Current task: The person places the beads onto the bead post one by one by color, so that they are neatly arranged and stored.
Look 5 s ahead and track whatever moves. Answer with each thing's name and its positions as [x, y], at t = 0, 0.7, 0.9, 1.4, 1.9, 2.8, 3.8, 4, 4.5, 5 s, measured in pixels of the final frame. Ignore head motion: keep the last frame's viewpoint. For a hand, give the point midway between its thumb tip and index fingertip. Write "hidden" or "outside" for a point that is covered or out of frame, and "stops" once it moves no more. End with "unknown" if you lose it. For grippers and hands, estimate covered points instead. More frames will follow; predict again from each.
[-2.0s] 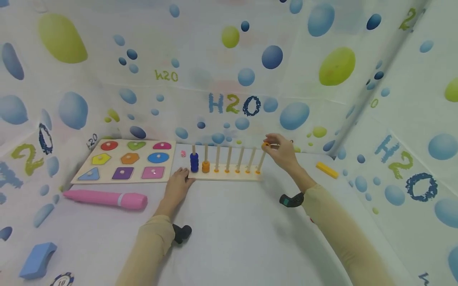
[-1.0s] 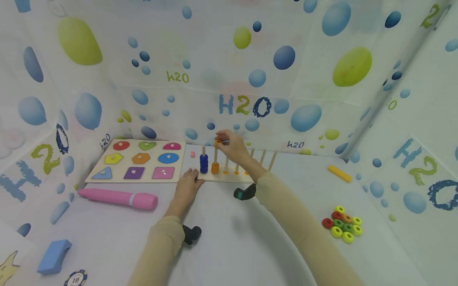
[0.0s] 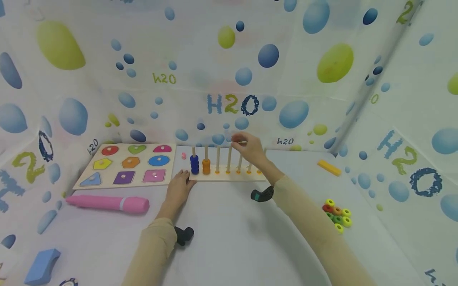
orange bead: [338, 211] [338, 211] [338, 211] [338, 211] [339, 208] [308, 175] [235, 146] [224, 143] [207, 144] [206, 156]
right hand: [227, 141] [289, 159] [304, 169] [332, 198] [331, 205] [305, 172] [231, 143] [219, 141] [201, 141] [203, 141]

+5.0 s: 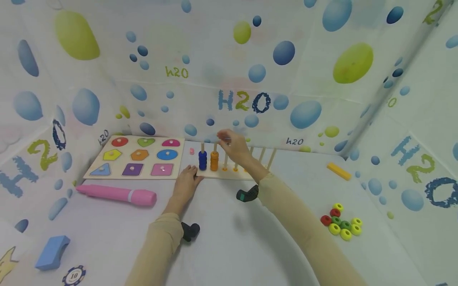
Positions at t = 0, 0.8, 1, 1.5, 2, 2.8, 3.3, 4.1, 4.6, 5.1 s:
red bead: [326, 220] [326, 220] [326, 220] [326, 220] [326, 218] [312, 201] [280, 161] [234, 143] [228, 143] [225, 167]
right hand: [213, 138] [259, 160] [277, 168] [311, 193] [317, 212] [305, 199] [276, 159] [227, 141] [222, 140] [237, 143]

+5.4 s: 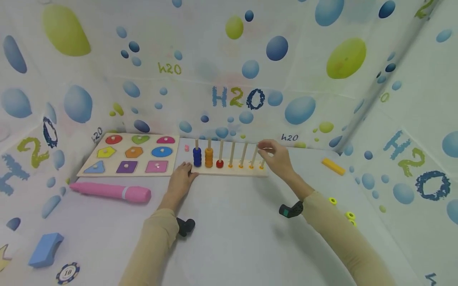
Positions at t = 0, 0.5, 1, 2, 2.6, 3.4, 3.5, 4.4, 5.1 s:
red bead: [329, 208] [329, 208] [329, 208] [330, 207] [315, 194] [259, 143] [250, 140] [224, 158] [224, 158]
right hand: [253, 147] [292, 165] [314, 186] [322, 204] [307, 189] [253, 139] [244, 137] [217, 134] [246, 143]

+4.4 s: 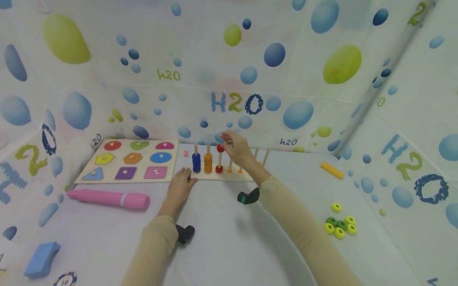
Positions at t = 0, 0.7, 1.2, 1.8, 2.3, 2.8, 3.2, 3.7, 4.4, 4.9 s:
green bead: [331, 221] [331, 221] [331, 221] [331, 221] [331, 221] [330, 217] [312, 198] [272, 162] [235, 144] [233, 145]
right hand: [216, 139] [245, 147] [283, 177] [317, 207] [328, 217] [324, 213] [308, 195] [268, 159] [231, 142] [228, 142]

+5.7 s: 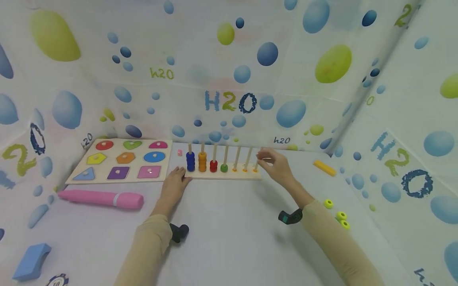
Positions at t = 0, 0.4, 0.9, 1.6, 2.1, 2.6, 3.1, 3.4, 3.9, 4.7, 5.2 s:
green bead: hidden hidden hidden [335, 219] [334, 219] [308, 201] [262, 164] [243, 149] [228, 143] [225, 164] [225, 164]
right hand: [253, 157] [281, 172] [309, 197] [329, 218] [328, 217] [303, 198] [257, 162] [238, 148] [222, 141] [241, 145] [282, 168]

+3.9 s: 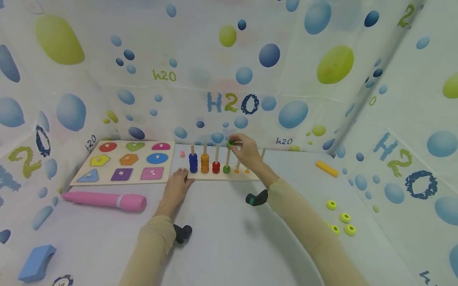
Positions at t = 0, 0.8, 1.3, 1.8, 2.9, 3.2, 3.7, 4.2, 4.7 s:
green bead: [230, 144] [227, 165] stops
yellow bead: [331, 205] [331, 205] [331, 205] [331, 205] [318, 188] [293, 169] [257, 149] [242, 144] [237, 170]
right hand: [224, 143] [243, 146] [285, 169] [322, 191] [310, 184] [286, 167] [250, 147] [235, 142] [239, 142]

